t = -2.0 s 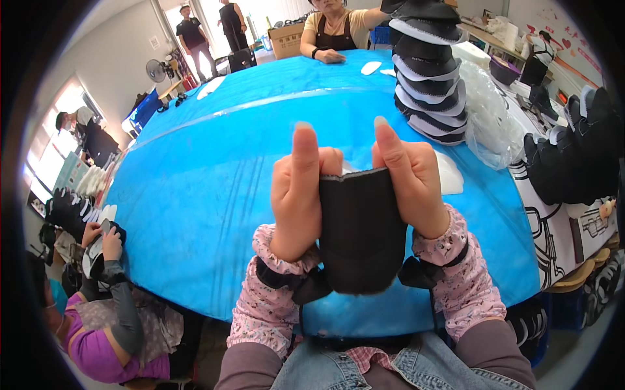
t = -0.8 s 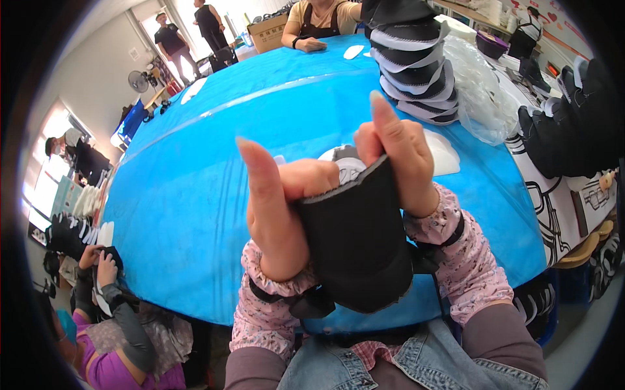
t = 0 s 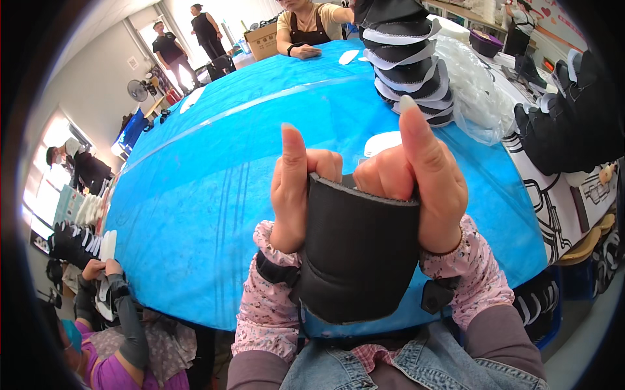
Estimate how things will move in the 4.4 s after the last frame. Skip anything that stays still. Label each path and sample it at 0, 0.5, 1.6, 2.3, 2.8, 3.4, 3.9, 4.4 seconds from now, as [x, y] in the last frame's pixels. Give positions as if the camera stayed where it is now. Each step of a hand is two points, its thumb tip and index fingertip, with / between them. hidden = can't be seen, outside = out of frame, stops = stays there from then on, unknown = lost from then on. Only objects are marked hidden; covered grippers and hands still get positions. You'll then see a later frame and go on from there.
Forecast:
black shoe upper with grey lining: [357, 250] [346, 236] [353, 59] [400, 120] [332, 104] [336, 124] [346, 71] [360, 122]
left hand: [272, 129]/[313, 192] [216, 142]/[281, 203] [248, 128]/[304, 91] [327, 123]/[336, 137] [296, 150]/[297, 130] [326, 148]/[329, 132] [296, 156]/[303, 126] [353, 166]/[353, 154]
right hand: [432, 103]/[421, 198] [384, 111]/[377, 164] [431, 94]/[393, 68] [370, 95]/[345, 90] [415, 93]/[374, 104] [331, 169]/[331, 163] [396, 100]/[387, 84] [333, 176]/[325, 156]

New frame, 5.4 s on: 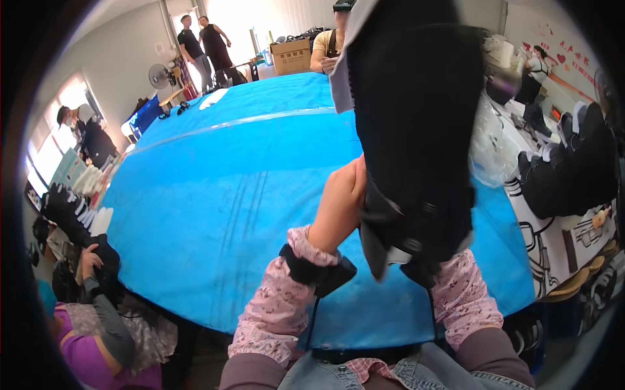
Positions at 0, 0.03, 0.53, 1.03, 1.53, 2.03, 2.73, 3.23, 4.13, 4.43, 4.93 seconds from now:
black shoe upper with grey lining: [415, 132] [429, 130] [528, 190] [535, 175] [452, 122] [464, 126] [465, 130] [466, 132] [467, 133] [470, 139] [418, 147]
left hand: [368, 165]/[375, 167] [367, 163]/[376, 166] [432, 243]/[423, 223] [421, 215]/[416, 192] [361, 153]/[373, 147] [372, 158]/[380, 145] [376, 155]/[383, 154] [378, 158]/[379, 150] [376, 158]/[393, 151] [377, 162]/[387, 166] [377, 184]/[394, 180]
right hand: [435, 136]/[402, 142] [444, 137]/[413, 144] [456, 124]/[469, 170] [456, 123]/[469, 166] [470, 144]/[457, 172] [467, 149]/[450, 170] [473, 154]/[452, 169] [474, 157]/[451, 168] [476, 159]/[451, 161] [476, 158]/[449, 158] [442, 173]/[423, 165]

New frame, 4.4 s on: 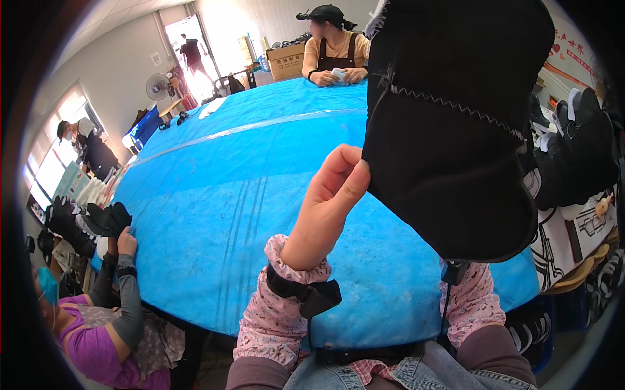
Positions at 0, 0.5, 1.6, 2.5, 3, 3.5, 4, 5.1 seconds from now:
black shoe upper with grey lining: [454, 132] [408, 144] [373, 150] [425, 171] [401, 164] [352, 149] [359, 163] hidden
left hand: [362, 161]/[373, 165] [369, 183]/[387, 178] [369, 225]/[368, 207] [355, 216]/[341, 183] [355, 212]/[352, 199] [337, 200]/[329, 182] [355, 205]/[353, 189] [357, 219]/[362, 213]
right hand: [464, 150]/[436, 152] [435, 168]/[416, 162] [382, 215]/[378, 204] [396, 202]/[386, 199] [387, 208]/[379, 206] [382, 214]/[387, 193] [418, 191]/[405, 179] unknown

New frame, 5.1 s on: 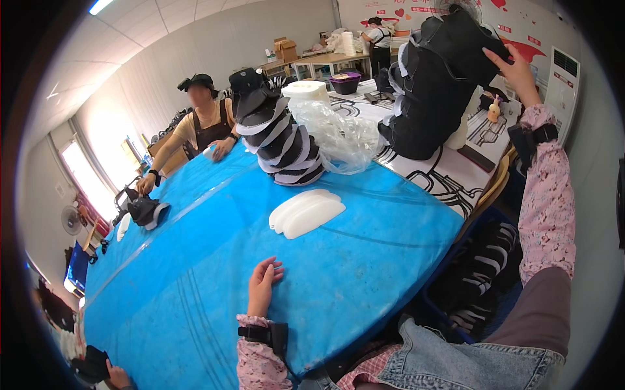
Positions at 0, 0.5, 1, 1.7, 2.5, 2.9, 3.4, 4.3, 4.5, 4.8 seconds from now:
black shoe upper with grey lining: [464, 49] [420, 34] [437, 34] [457, 35] [449, 33] [449, 35] [423, 20] [440, 32] [445, 31] [407, 32]
right hand: [488, 47]/[494, 45] [437, 33]/[459, 11] [447, 30]/[465, 10] [456, 40]/[483, 16] [452, 57]/[464, 32] [447, 40]/[482, 29] [419, 22]/[451, 8] [447, 21]/[481, 16] [448, 6]/[479, 1] [383, 8]/outside

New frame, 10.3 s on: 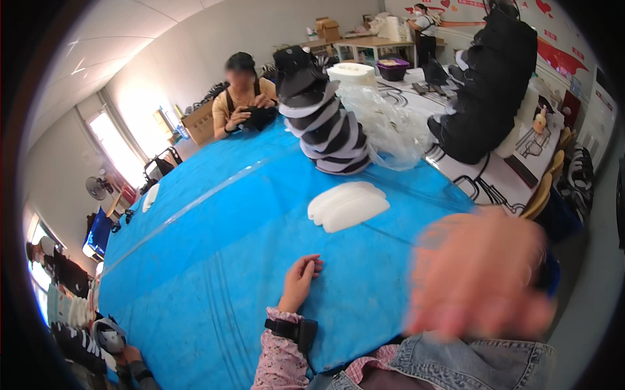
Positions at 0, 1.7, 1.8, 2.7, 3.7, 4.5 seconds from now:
left hand: [312, 262]/[319, 256] [312, 264]/[318, 258] [312, 265]/[317, 258] [307, 263]/[312, 257] [391, 338]/[411, 333] [387, 363]/[388, 347]
right hand: [547, 330]/[482, 342] [334, 236]/[322, 246] [334, 236]/[322, 246] [330, 238]/[320, 248] [330, 240]/[320, 250] [401, 116]/[409, 96]

